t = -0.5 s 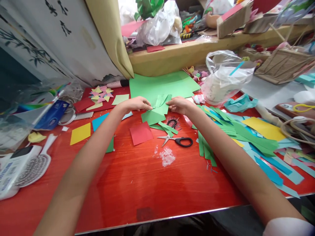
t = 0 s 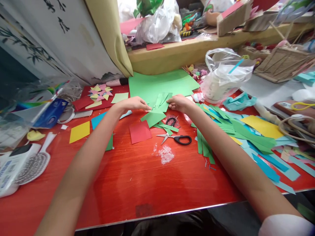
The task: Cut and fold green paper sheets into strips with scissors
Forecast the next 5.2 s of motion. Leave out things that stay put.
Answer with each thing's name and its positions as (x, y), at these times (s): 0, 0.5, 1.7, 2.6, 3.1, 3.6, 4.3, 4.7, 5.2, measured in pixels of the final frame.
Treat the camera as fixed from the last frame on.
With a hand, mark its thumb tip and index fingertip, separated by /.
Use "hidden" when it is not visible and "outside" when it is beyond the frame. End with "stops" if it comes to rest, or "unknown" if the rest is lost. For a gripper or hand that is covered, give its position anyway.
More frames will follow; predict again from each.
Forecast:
bunch of green paper offcuts: (156, 111) (159, 101) (159, 101) (157, 99) (158, 99) (159, 100) (160, 99) (159, 99) (162, 102)
thin green paper strips: (166, 127) (166, 127) (166, 127) (166, 127) (166, 127) (166, 127) (167, 127) (166, 127) (164, 95)
left hand: (151, 111)/(148, 112) (154, 100)/(150, 101) (160, 102)/(157, 101) (152, 103)/(153, 94) (151, 102)/(156, 91) (147, 102)/(150, 93) (162, 130)/(161, 127) (161, 130)/(160, 126) (160, 101)/(158, 100)
right hand: (167, 102)/(171, 99) (166, 102)/(169, 99) (164, 101)/(167, 99) (163, 101)/(164, 92) (164, 102)/(163, 91) (165, 101)/(163, 95) (165, 101)/(164, 94) (165, 101)/(164, 95) (163, 106)/(163, 98)

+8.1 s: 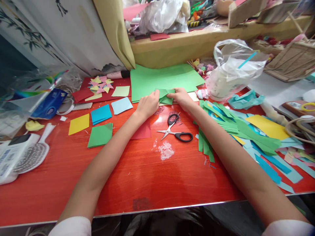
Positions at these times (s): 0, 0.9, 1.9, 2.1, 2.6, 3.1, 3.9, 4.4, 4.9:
bunch of green paper offcuts: (166, 97) (164, 98) (161, 98) (162, 98) (160, 93) (161, 95) (167, 70) (253, 115) (236, 116)
left hand: (155, 100)/(157, 98) (157, 103)/(157, 100) (153, 100)/(156, 97) (155, 100)/(157, 96) (153, 98)/(156, 97) (154, 100)/(154, 89) (165, 82)/(157, 73) (146, 87)/(146, 88) (140, 101)/(135, 89)
right hand: (163, 94)/(166, 95) (166, 97)/(165, 94) (163, 91)/(162, 95) (163, 98)/(163, 95) (164, 100)/(162, 91) (164, 99)/(163, 90) (170, 79)/(171, 69) (260, 118)/(269, 112) (199, 91)/(202, 97)

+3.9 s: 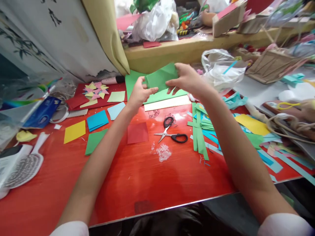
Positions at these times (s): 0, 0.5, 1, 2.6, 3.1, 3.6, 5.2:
bunch of green paper offcuts: (161, 78) (240, 116) (233, 114) stops
large green paper sheets: (157, 94) (157, 94) (157, 94) outside outside outside (170, 112)
stack of multicolored paper sheets: hidden hidden hidden (163, 86) (161, 80) hidden (154, 61)
left hand: (160, 88)/(152, 80) (142, 93)/(142, 93) (137, 105)/(131, 94) (137, 103)/(137, 96) (139, 93)/(143, 94) unknown
right hand: (165, 86)/(165, 77) (246, 117)/(253, 112) (191, 95)/(195, 101) (230, 9)/outside (224, 17)/outside (213, 33)/(224, 0) (178, 91)/(180, 87)

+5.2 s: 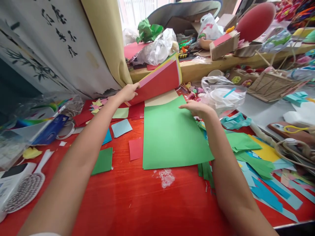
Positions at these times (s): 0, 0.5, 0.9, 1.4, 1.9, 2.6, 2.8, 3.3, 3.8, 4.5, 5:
large green paper sheets: (172, 134) (156, 109) (158, 113) (164, 115) (165, 110) (167, 103) stops
stack of multicolored paper sheets: (157, 82) (158, 84) (159, 85) (161, 86) (165, 91) (159, 97) stops
pale yellow paper sheets: (161, 99) (161, 99) (161, 99) (161, 99) (161, 99) (161, 99) (161, 99) (169, 115) stops
left hand: (137, 94)/(140, 90) (139, 96)/(142, 91) (138, 98)/(143, 93) (138, 98)/(143, 95) (139, 101)/(146, 99) (156, 128)/(153, 125) (154, 127)/(152, 123) (153, 118)/(154, 119) (155, 128)/(156, 121) (165, 127)/(162, 124) (162, 123)/(163, 122)
right hand: (180, 110)/(182, 106) (183, 95)/(180, 98) (178, 109)/(175, 102) (178, 112)/(178, 101) unknown

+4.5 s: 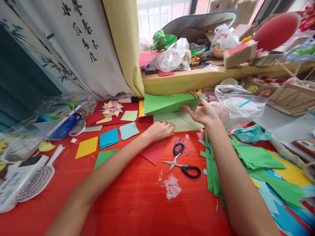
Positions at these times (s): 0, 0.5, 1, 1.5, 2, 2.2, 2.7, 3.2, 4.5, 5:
large green paper sheets: (175, 108) (175, 107) (174, 109) (174, 110) (180, 116) (181, 117) (179, 119) (173, 112) (178, 128) (178, 128)
stack of multicolored paper sheets: (167, 102) (168, 102) (168, 103) (168, 104) (169, 106) (169, 106) (169, 106) (168, 104) (164, 109) (164, 109)
pale yellow paper sheets: (177, 122) (179, 121) (179, 122) (179, 123) (180, 126) (179, 127) (180, 128) (181, 124) hidden (160, 95)
left hand: (173, 133)/(169, 129) (170, 129)/(171, 128) (165, 131)/(167, 127) (165, 133)/(166, 126) (163, 131)/(162, 128) (164, 131)/(162, 128) (163, 132)/(159, 128) (164, 126)/(167, 124) unknown
right hand: (197, 100)/(189, 98) (196, 99)/(189, 97) (194, 100)/(190, 98) (193, 101)/(190, 98) (189, 108)/(190, 107) (187, 115)/(185, 115) (192, 118)/(188, 114) (191, 109)/(190, 103) (182, 86)/(173, 103) (192, 90)/(187, 87)

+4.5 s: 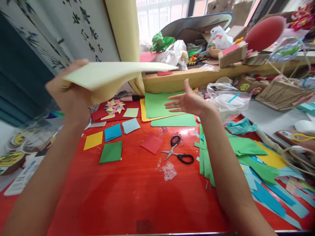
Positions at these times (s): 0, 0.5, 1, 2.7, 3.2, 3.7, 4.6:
stack of multicolored paper sheets: (162, 105) (162, 105) (162, 105) hidden (177, 80) (174, 101) (176, 99)
pale yellow paper sheets: hidden (158, 92) (192, 70) hidden (175, 101) hidden hidden
right hand: (177, 84)/(170, 100) (187, 88)/(182, 85) (197, 81)/(199, 62) unknown

